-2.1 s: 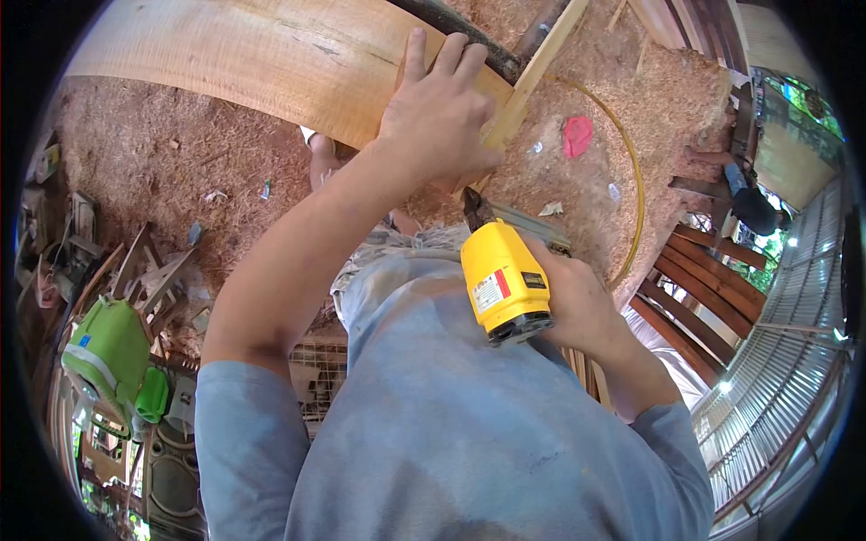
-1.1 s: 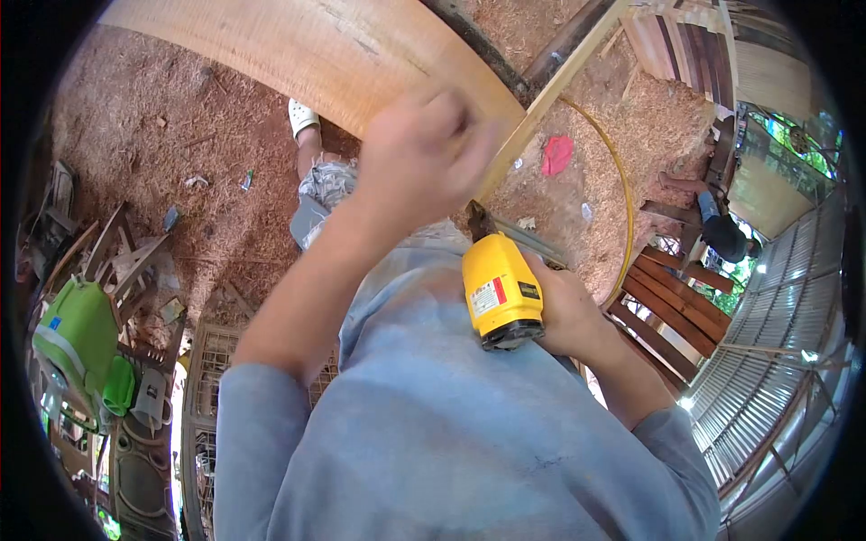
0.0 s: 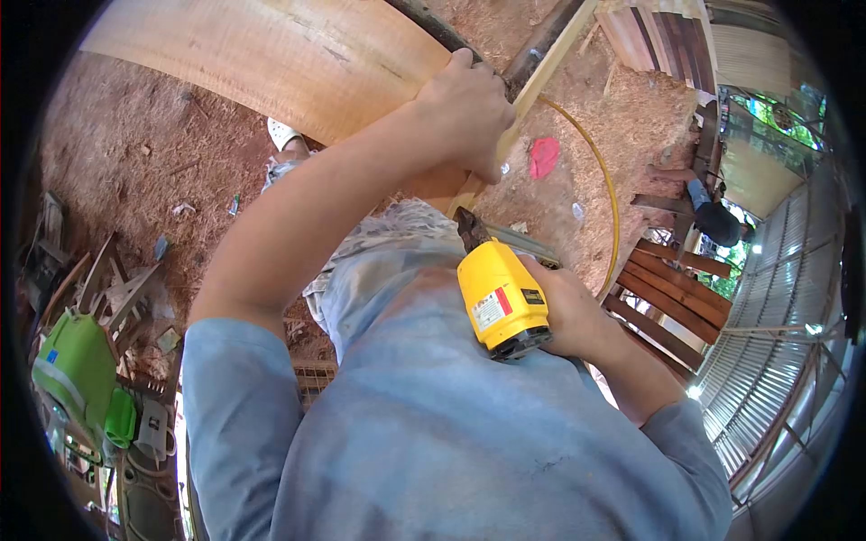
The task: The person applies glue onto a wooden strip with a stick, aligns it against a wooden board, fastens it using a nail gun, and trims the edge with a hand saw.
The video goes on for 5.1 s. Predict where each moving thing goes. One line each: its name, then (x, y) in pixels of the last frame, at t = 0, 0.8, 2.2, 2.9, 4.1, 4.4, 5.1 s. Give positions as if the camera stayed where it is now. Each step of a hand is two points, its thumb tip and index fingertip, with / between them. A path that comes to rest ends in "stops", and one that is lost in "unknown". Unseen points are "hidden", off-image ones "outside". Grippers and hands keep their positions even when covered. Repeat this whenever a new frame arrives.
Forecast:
yellow nail gun: (502, 291) (495, 297) (614, 222) (588, 167) (591, 148) stops
thin wooden strip: (558, 54) (554, 61) (577, 68) (577, 67) (577, 71) (577, 69) (584, 67)
left hand: (489, 166)/(480, 119) (481, 164)/(484, 126) (484, 162)/(475, 119) (504, 146)/(469, 111) (501, 146)/(473, 115) (497, 145)/(469, 116) (507, 149)/(473, 117)
right hand: (501, 317)/(502, 256) (505, 322)/(503, 252) (594, 251)/(591, 232) (580, 206)/(572, 195) (596, 196)/(580, 179) (602, 193)/(591, 182) (597, 198)/(574, 173)

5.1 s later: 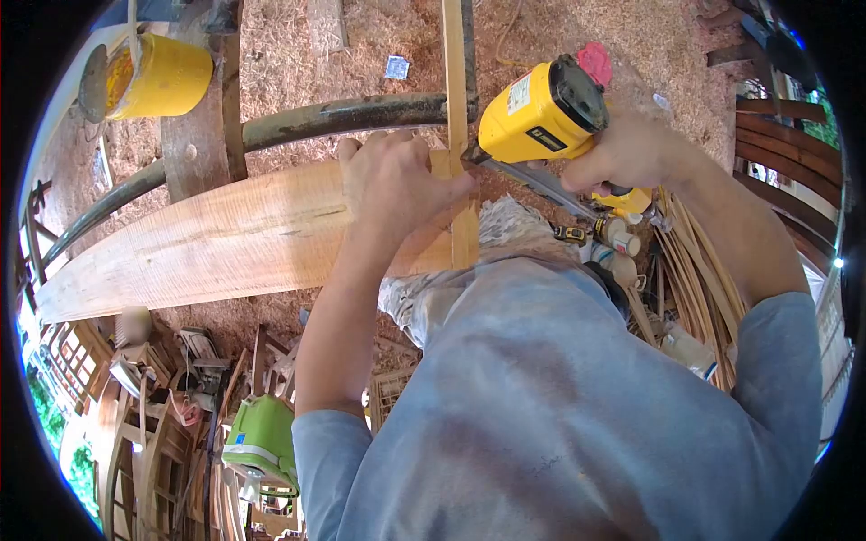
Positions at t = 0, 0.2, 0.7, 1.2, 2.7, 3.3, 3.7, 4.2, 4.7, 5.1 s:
yellow nail gun: (540, 122) (538, 125) (539, 126) (546, 131) (550, 170) (542, 164) (546, 163) (546, 201) stops
thin wooden strip: (455, 61) (454, 68) (451, 44) (455, 61) (451, 69) (453, 69) (456, 72) (456, 79) stops
left hand: (471, 175)/(419, 175) (462, 175)/(419, 171) (453, 70)/(414, 85) (478, 21)/(473, 41) stops
right hand: (578, 185)/(546, 161) (575, 190)/(549, 168) (572, 183)/(552, 164) (567, 189)/(543, 158) (565, 231)/(541, 195) (563, 220)/(537, 181) (568, 218)/(544, 182) (556, 255)/(540, 212) unknown

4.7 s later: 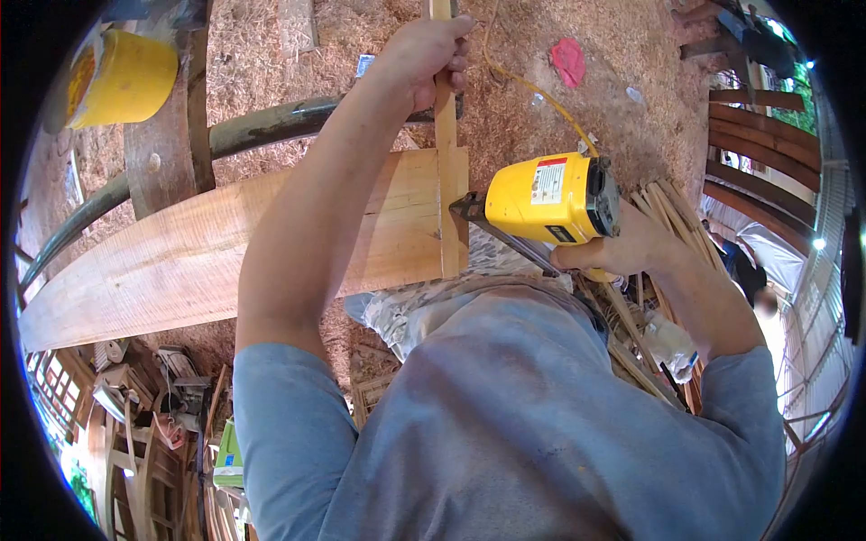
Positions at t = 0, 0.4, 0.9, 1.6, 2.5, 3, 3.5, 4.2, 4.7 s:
yellow nail gun: (546, 207) (547, 208) (544, 211) (544, 204) (533, 244) (537, 247) (527, 245) (637, 5) hidden
thin wooden strip: (442, 74) (442, 74) (443, 76) (442, 77) (440, 81) (443, 81) (438, 70) outside outside
left hand: (472, 18)/(464, 34) (472, 19)/(464, 35) (474, 19)/(463, 35) (468, 20)/(459, 33) (464, 19)/(455, 35) (470, 23)/(456, 38) (468, 23)/(457, 35) (455, 39)/(448, 57) (306, 282)/(296, 273)

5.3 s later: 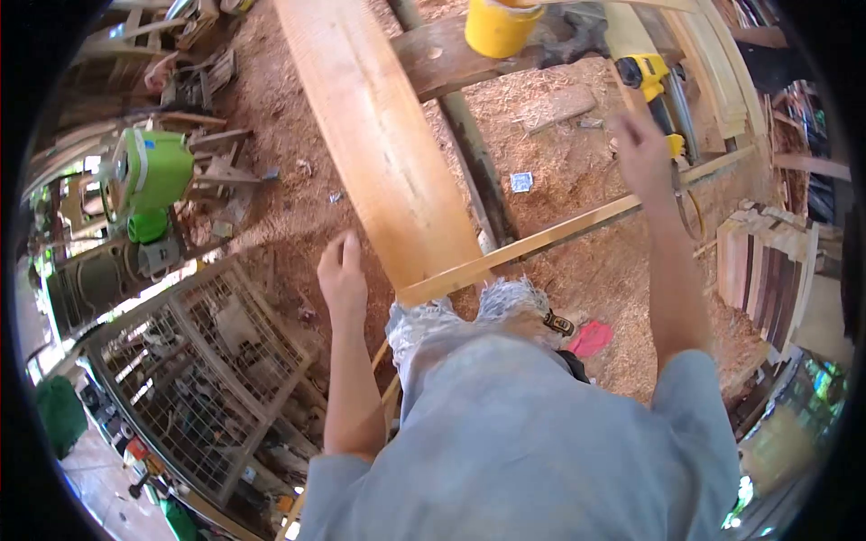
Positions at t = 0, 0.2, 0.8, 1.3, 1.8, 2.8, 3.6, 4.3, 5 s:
wide wooden board: (355, 88) (370, 110) (391, 124) (392, 123) (374, 92) (346, 52) stops
hand saw: (562, 34) (562, 34) (562, 34) (562, 34) (562, 34) (562, 34) (723, 68) (545, 354) (541, 413)
left hand: (348, 232)/(354, 231) (346, 170)/(358, 186) (344, 158)/(359, 177) (344, 158)/(356, 176) (355, 161)/(353, 170) (326, 346)/(324, 350) (331, 331)/(333, 330) (407, 200)/(386, 192) (406, 209)/(389, 201)
right hand: (614, 126)/(610, 109) (474, 256)/(444, 243) (434, 289)/(402, 287) (466, 271)/(431, 272) (544, 214)/(522, 212) (636, 141)/(625, 150) (658, 136)/(658, 136) (553, 439)/(572, 417) (549, 457)/(570, 432)

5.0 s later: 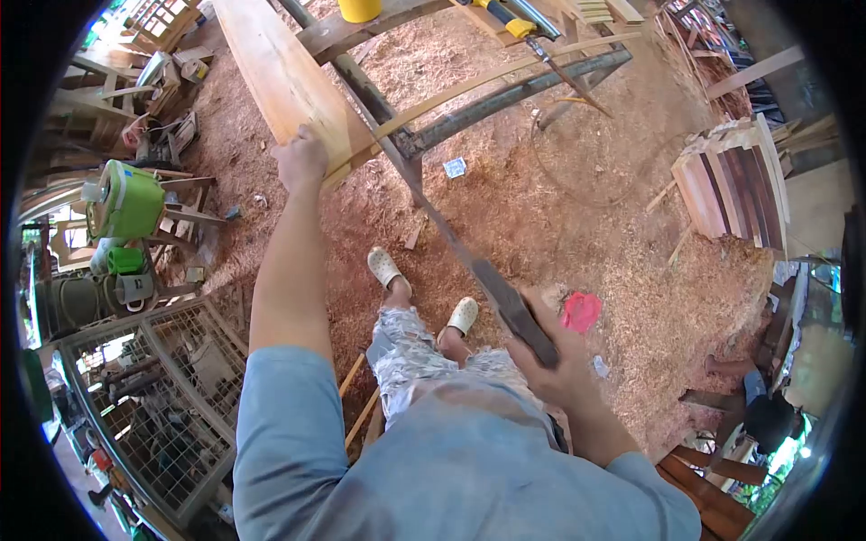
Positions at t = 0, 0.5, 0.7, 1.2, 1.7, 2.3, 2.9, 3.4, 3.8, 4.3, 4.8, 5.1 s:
thin wooden strip: (487, 77) (487, 77) (487, 77) (487, 77) (487, 77) (487, 77) (487, 77) (487, 77) (487, 90) (513, 87) (506, 86) (496, 87)
hand saw: (447, 230) (454, 239) (399, 165) (405, 177) (409, 177) (416, 180) (450, 228) (424, 191) (441, 198) (395, 151) (512, 195) (669, 178)
left hand: (305, 125)/(300, 138) (306, 129)/(301, 138) (302, 126)/(295, 138) (302, 125)/(299, 137) (303, 124)/(298, 136) (306, 122)/(299, 137) (307, 129)/(301, 141) (307, 127)/(299, 145) (416, 118)/(412, 104) (402, 130)/(404, 123) (393, 129)/(390, 120) (376, 124)/(374, 119)
right hand: (504, 326)/(516, 276) (514, 336)/(518, 287) (449, 252)/(454, 208) (453, 256)/(457, 214) (456, 259)/(461, 215) (461, 261)/(468, 216) (480, 294)/(486, 245) (459, 249)/(466, 202) (475, 277)/(484, 216) (420, 202)/(428, 157) (579, 305)/(588, 253) (760, 356)/(759, 323)

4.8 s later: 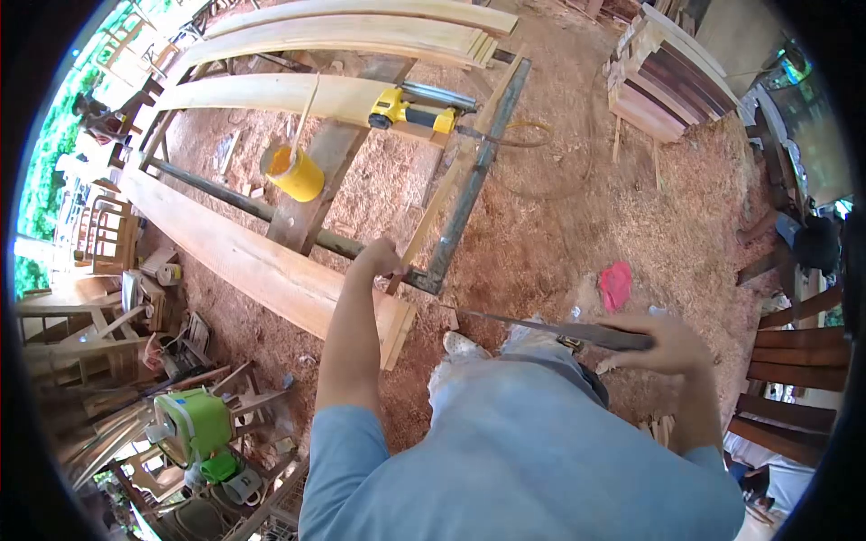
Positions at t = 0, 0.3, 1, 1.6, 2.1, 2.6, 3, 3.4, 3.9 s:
wide wooden board: (237, 257) (237, 257) (237, 257) (237, 257) (237, 257) (252, 266) (248, 253) (293, 272) (393, 296)
hand saw: (548, 327) (638, 228) (365, 162) (377, 178) stops
left hand: (401, 270)/(392, 262) (387, 276)/(382, 272) (347, 357)/(361, 372) (367, 366)/(379, 379) (359, 352)/(366, 365) (371, 341)/(369, 348) (348, 320)/(354, 321) (455, 344)/(461, 343) (451, 334)/(457, 326)
right hand: (619, 360)/(608, 318) (755, 300)/(748, 264) (426, 162)/(418, 180) (441, 225)/(432, 211) (441, 289)/(416, 266) (421, 332)/(389, 315) (434, 306)/(439, 315) (505, 332)/(496, 328) (622, 350)/(618, 338)

